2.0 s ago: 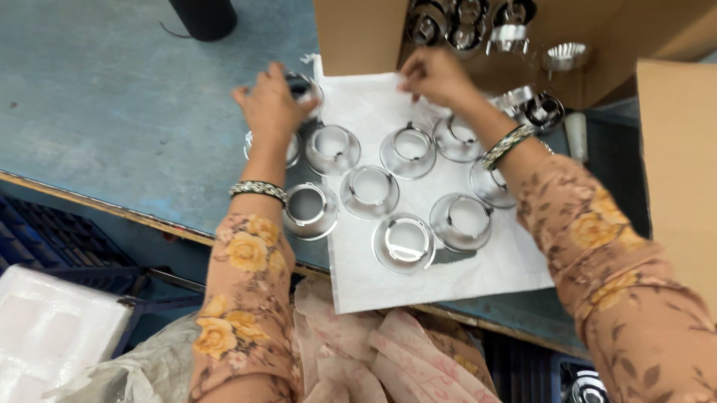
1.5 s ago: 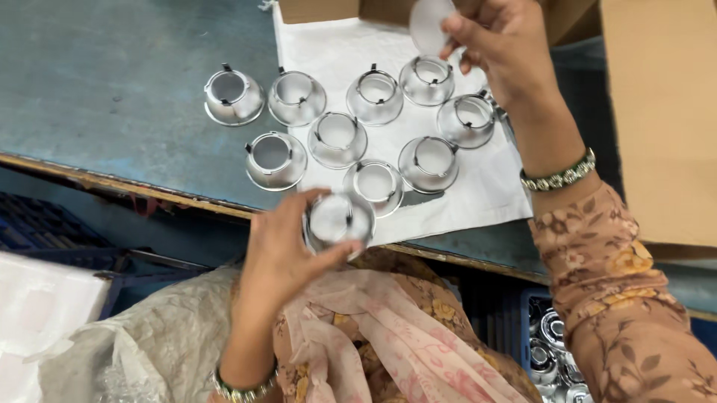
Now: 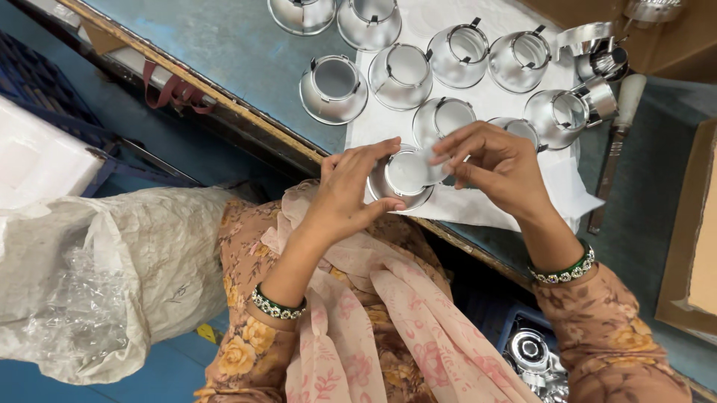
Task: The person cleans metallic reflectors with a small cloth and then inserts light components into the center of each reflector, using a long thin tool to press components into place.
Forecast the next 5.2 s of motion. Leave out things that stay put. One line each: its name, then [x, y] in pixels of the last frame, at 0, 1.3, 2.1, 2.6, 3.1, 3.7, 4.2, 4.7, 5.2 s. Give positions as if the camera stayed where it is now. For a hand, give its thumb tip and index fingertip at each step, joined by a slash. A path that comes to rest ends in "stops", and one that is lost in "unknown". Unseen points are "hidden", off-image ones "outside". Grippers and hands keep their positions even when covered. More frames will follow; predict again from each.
silver cone reflector: [400, 179] [402, 170] [402, 172] [404, 173] [403, 173] [403, 173] [408, 171] [264, 21] [255, 18]
frosted round disc: [426, 167] [413, 162] [407, 166] [410, 168] [410, 169] [408, 170] [410, 165] [251, 12] [247, 5]
left hand: [405, 210]/[394, 144] [400, 196]/[387, 133] [400, 197]/[391, 138] [401, 200]/[392, 143] [400, 202]/[397, 160] [397, 205]/[398, 180] [435, 200]/[403, 136] [296, 18]/outside [414, 12]/outside
right hand: [453, 165]/[454, 165] [440, 154]/[435, 140] [429, 157]/[419, 142] [451, 161]/[433, 141] [445, 162]/[427, 145] [442, 170]/[428, 163] [467, 147]/[459, 130] [465, 138]/[459, 128] [420, 184]/[416, 168]

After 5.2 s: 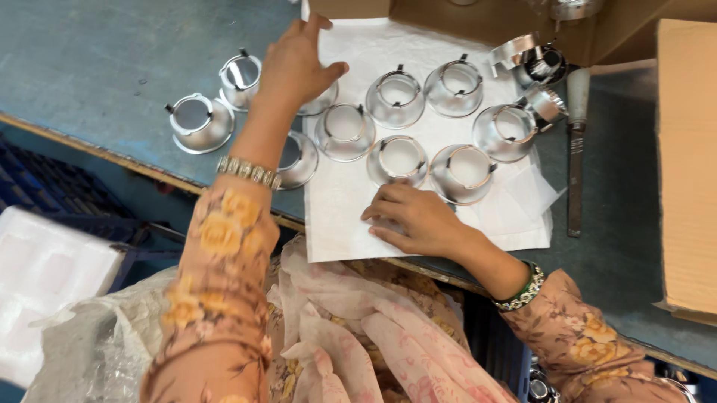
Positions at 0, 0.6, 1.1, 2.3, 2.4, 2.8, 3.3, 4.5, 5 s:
stack of frosted discs: hidden hidden [354, 17] [384, 165] [379, 168] [367, 176] [360, 177] [353, 179] [351, 188]
frosted round disc: hidden hidden hidden hidden hidden [403, 155] [396, 153] [431, 123] [406, 89]
left hand: [343, 71]/[323, 24] [350, 86]/[357, 38] [365, 34]/[369, 12] [380, 163]/[373, 146] [379, 163]/[370, 147] [373, 169]/[367, 154] [367, 170]/[357, 156] [343, 184]/[337, 168] [352, 188]/[348, 171]
right hand: [374, 233]/[368, 218] [371, 234]/[366, 219] [372, 227]/[367, 218] [431, 167]/[426, 154] [419, 174]/[415, 162] [429, 158]/[423, 147] [415, 171]/[417, 163] [459, 129]/[456, 126] [427, 87]/[426, 74]

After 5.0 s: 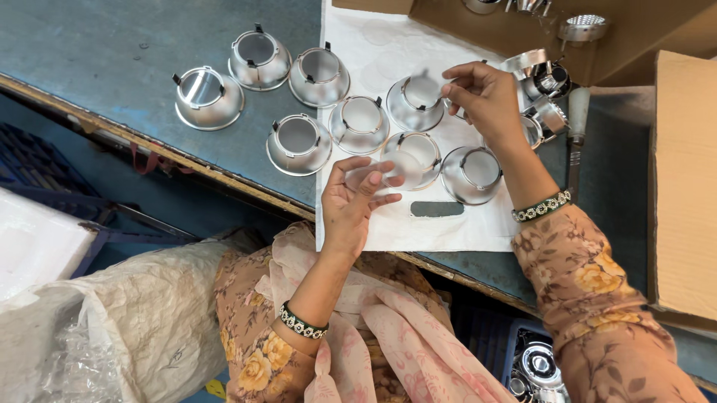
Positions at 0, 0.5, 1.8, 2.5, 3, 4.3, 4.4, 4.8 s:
frosted round disc: hidden hidden [407, 154] [502, 72] [483, 79] stops
left hand: [375, 176]/[369, 160] [376, 177]/[370, 161] [377, 174]/[372, 159] [386, 176]/[379, 162] [388, 175]/[382, 162] [390, 179]/[386, 160] [392, 184]/[384, 158] [392, 187]/[389, 166]
right hand: [447, 89]/[447, 76] [442, 88]/[442, 78] [430, 151]/[428, 141] [520, 71]/[525, 63] [501, 71]/[508, 68] [444, 143]/[442, 128] [415, 173]/[415, 159] [453, 153]/[448, 150]

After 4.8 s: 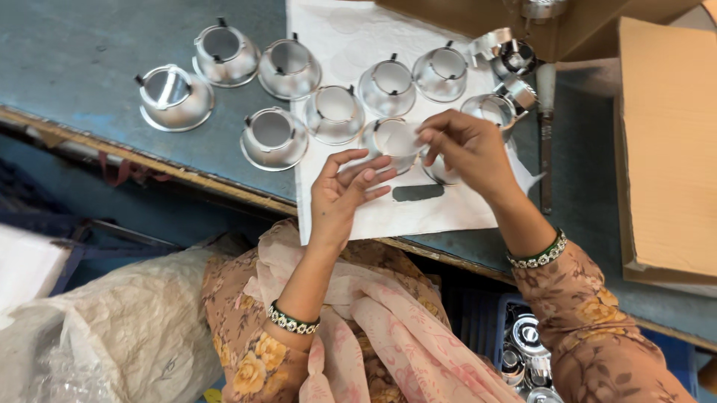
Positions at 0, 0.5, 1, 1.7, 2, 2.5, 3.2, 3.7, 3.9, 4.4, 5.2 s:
stack of frosted discs: [356, 176] [364, 172] [365, 172] [366, 172] [368, 172] [365, 173] [362, 175] [364, 175] [362, 177] [363, 171] [365, 94]
frosted round disc: [399, 139] [511, 103] [506, 109] [501, 112] stops
left hand: [370, 173]/[366, 153] [376, 169]/[371, 153] [379, 171]/[374, 155] [380, 172]/[375, 157] [380, 172]/[375, 156] [377, 173]/[372, 157] [376, 173]/[371, 158] [376, 174]/[371, 158] [376, 177]/[371, 161] [373, 172]/[368, 154] [372, 109]/[367, 73]
right hand: [427, 134]/[422, 132] [536, 97]/[533, 89] [529, 109]/[528, 111] [522, 116]/[520, 116] [523, 119]/[522, 115] [522, 125]/[520, 111] [524, 126]/[514, 122] [520, 124]/[512, 103] [546, 116]/[549, 89] [528, 115]/[527, 97] [441, 217]/[433, 214]

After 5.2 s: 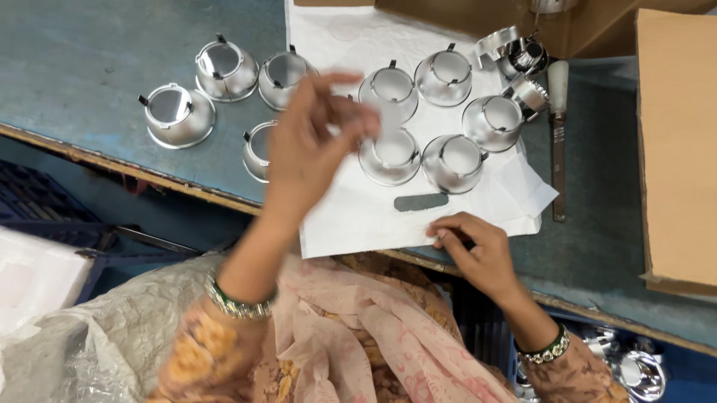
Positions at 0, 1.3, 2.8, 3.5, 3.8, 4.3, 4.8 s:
silver cone reflector: [390, 156] [390, 156] [387, 193] [380, 216] [385, 212] [389, 220] [392, 224]
chrome light component: [497, 46] [509, 36] [344, 204] [364, 206] [365, 201] [372, 199] [381, 205]
left hand: [358, 127]/[350, 90] [481, 59]/[527, 27] [370, 230]/[337, 169] [388, 241]/[358, 167] [399, 236]/[369, 163] [399, 234]/[374, 173] [401, 243]/[377, 181]
right hand: [441, 229]/[433, 226] [434, 227]/[430, 219] [379, 228]/[385, 156] [388, 242]/[387, 168] [390, 244]/[394, 165] [398, 244]/[393, 168] [395, 246]/[392, 176]

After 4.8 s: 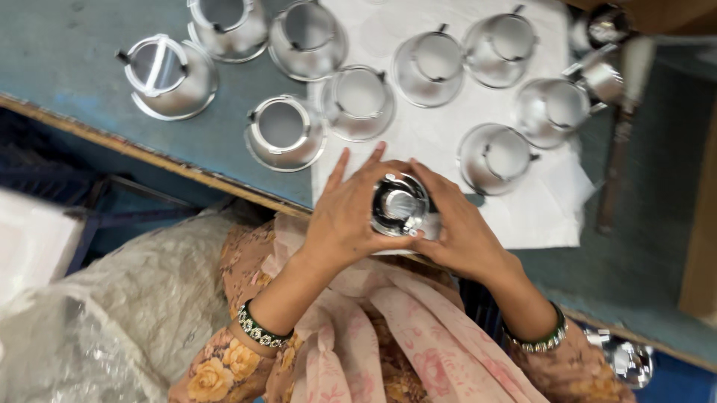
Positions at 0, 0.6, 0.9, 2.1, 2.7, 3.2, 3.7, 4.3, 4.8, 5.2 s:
silver cone reflector: [406, 213] [395, 187] [396, 189] [389, 191] [390, 187] [389, 189] [394, 201] outside outside outside
chrome light component: [400, 204] [396, 185] [397, 191] [393, 190] [394, 189] [392, 188] [394, 201] outside outside hidden
metal file with white handle: [623, 130] [609, 108] [675, 127] [455, 193] [470, 201] [595, 144] [533, 149] [524, 143] [558, 150] [587, 154]
left hand: [417, 241]/[396, 169] [427, 206]/[380, 145] [417, 226]/[388, 145] [396, 216]/[364, 128] [397, 218]/[366, 130] [398, 227]/[375, 139] [403, 244]/[403, 154] outside outside [588, 89]/[603, 63]
right hand: [409, 241]/[413, 163] [600, 144]/[616, 132] [643, 180]/[645, 162] [524, 253]/[505, 223] [513, 253]/[514, 218] [556, 226]/[545, 201] [503, 214]/[508, 188] [500, 208]/[503, 183] [519, 215]/[518, 195] [532, 211]/[531, 195]

